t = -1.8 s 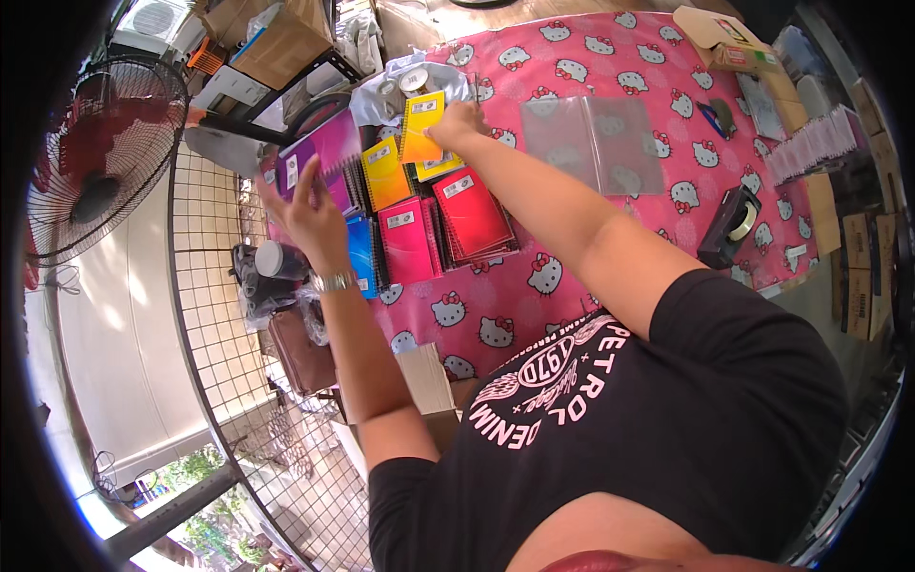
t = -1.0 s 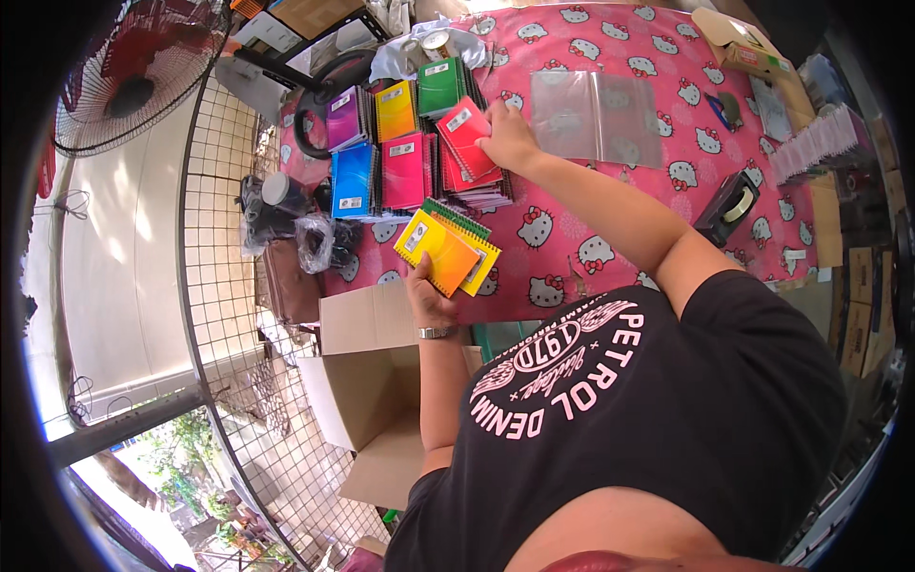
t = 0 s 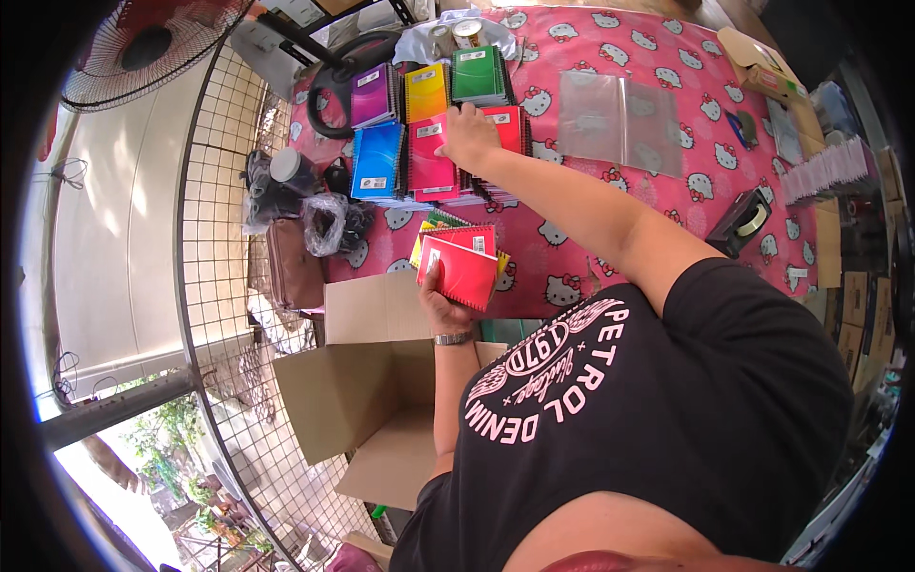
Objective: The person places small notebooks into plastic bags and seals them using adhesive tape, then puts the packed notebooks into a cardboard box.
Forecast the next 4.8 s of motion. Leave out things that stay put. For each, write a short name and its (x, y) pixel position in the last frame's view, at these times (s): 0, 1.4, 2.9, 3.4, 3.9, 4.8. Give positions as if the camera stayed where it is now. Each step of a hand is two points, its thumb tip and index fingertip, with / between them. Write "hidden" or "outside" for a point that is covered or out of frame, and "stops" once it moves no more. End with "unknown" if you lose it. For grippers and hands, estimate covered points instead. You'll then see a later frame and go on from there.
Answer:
bundle of small spiral notebooks: (459, 265) (442, 303) (627, 216) stops
red spiral notebooks: (460, 270) (486, 321) hidden hidden hidden hidden
blue spiral notebook: (376, 160) (455, 223) hidden hidden hidden hidden
left hand: (432, 263)/(437, 248) (417, 299)/(426, 276) (627, 236)/(616, 184) (623, 232)/(616, 185) (629, 238)/(622, 193) (612, 235)/(620, 213)
right hand: (435, 150)/(454, 117) (467, 209)/(424, 152) (631, 230)/(654, 184) (653, 230)/(680, 188) (630, 231)/(647, 197) (638, 243)/(666, 180)

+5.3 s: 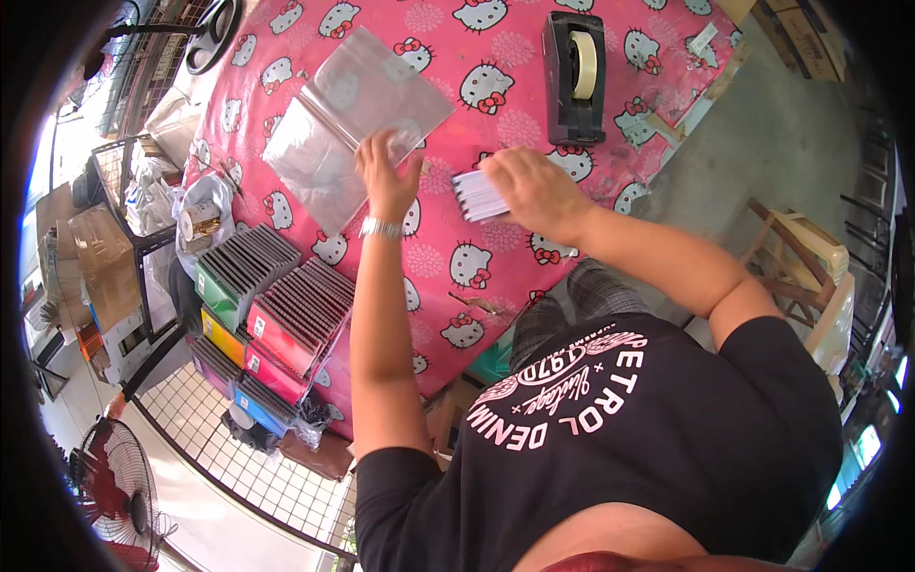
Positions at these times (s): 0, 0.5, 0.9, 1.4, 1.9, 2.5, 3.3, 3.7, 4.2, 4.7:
bundle of small spiral notebooks: (486, 193) (500, 186) (503, 179) (478, 207) (458, 201) (451, 213) (464, 200) (461, 203) (454, 209) (463, 196)
clear plastic bag: (380, 92) (384, 91) (347, 177) (459, 234) (470, 243) (459, 256) (461, 205) (449, 201) (462, 206) (477, 193)
blue spiral notebook: hidden hidden hidden (478, 207) (456, 200) (449, 212) (464, 200) (461, 203) (454, 209) (463, 196)
left hand: (424, 158)/(399, 133) (396, 109)/(403, 109) (373, 198)/(368, 198) (507, 284)/(499, 280) (501, 289)/(496, 284) (451, 270)/(445, 270) (517, 242)/(479, 209) (482, 233)/(472, 212) (409, 252)/(406, 239) (447, 210)/(437, 197)
right hand: (490, 212)/(487, 168) (510, 204)/(509, 159) (507, 201)/(513, 151) (489, 172)/(503, 175) (454, 176)/(487, 174) (486, 240)/(473, 212) (435, 171)/(424, 165) (418, 163)/(402, 157) (456, 210)/(441, 197) (481, 260)/(474, 233)

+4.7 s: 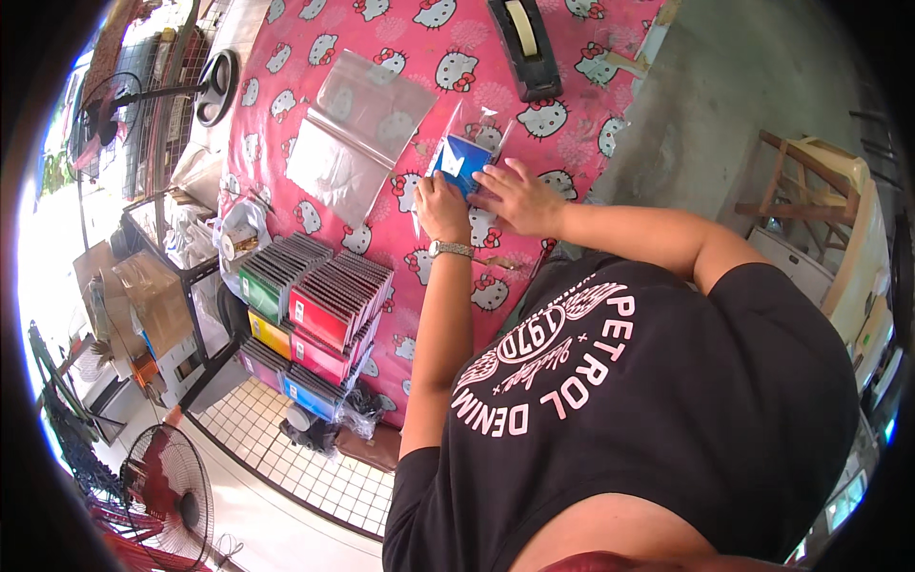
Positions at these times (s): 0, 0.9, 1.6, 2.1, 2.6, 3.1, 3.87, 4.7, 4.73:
bundle of small spiral notebooks: (459, 167) (454, 169) (452, 177) (456, 174) (466, 199) (463, 193) stops
clear plastic bag: (465, 157) (459, 158) (453, 173) (459, 164) (466, 191) stops
left hand: (449, 184)/(439, 175) (471, 191)/(444, 172) (474, 197)/(461, 183) (475, 212)/(447, 195) (441, 199)/(431, 193) (435, 201)/(446, 176) (464, 224)/(461, 203) (454, 202)/(440, 183) (452, 202)/(440, 184)
right hand: (488, 220)/(475, 196) (544, 72)/(542, 80) (472, 179)/(464, 165) (491, 165)/(504, 152) (485, 158)/(480, 181) (481, 186)/(459, 169) (495, 215)/(484, 202) (549, 76)/(552, 81) (549, 78)/(551, 83)

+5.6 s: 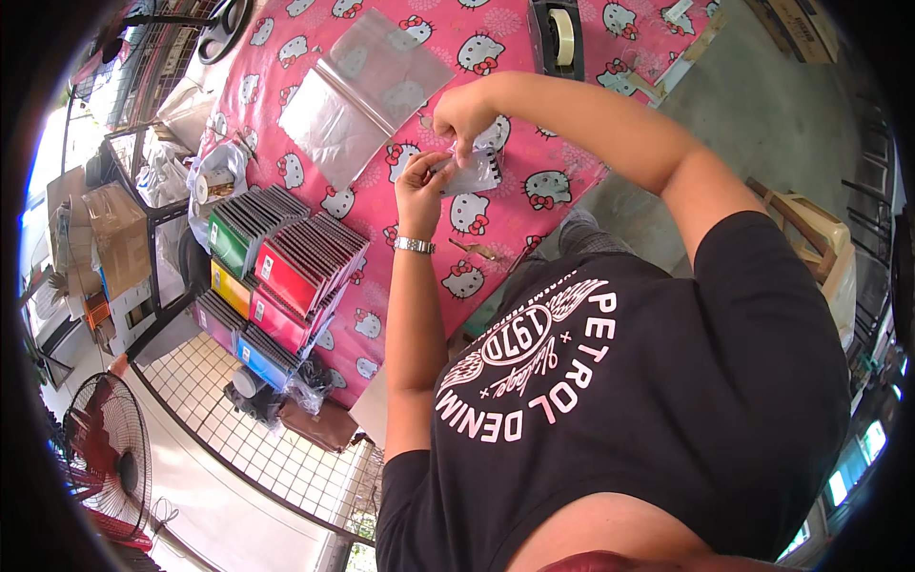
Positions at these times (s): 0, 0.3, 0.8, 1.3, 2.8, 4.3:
bundle of small spiral notebooks: (470, 172) (468, 168) (456, 184) stops
clear plastic bag: (470, 169) (468, 165) (450, 185) (454, 184) (453, 186) (461, 185)
left hand: (450, 168)/(448, 159) (444, 163)/(437, 146) (457, 209)/(425, 180) (396, 203)/(393, 181) (455, 202)/(446, 198) (441, 187)/(439, 169)
right hand: (464, 163)/(470, 133) (469, 143)/(482, 124) (500, 194)/(464, 145) (484, 153)/(464, 129) (471, 192)/(478, 184) (455, 175)/(466, 144)

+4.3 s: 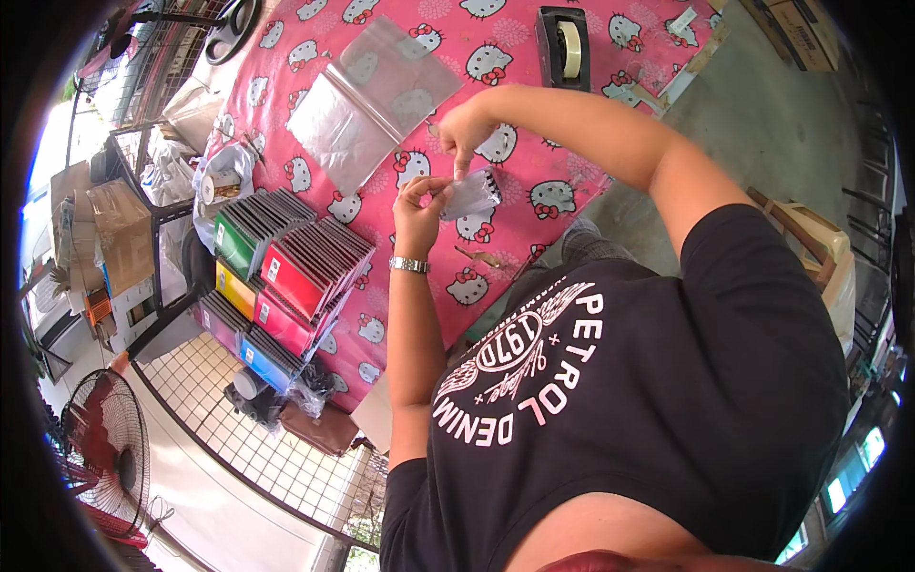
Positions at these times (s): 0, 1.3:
bundle of small spiral notebooks: (469, 193) (529, 177)
clear plastic bag: (467, 193) (526, 174)
left hand: (448, 195)/(446, 176) (526, 208)/(504, 126)
right hand: (462, 183)/(474, 153) (543, 221)/(533, 125)

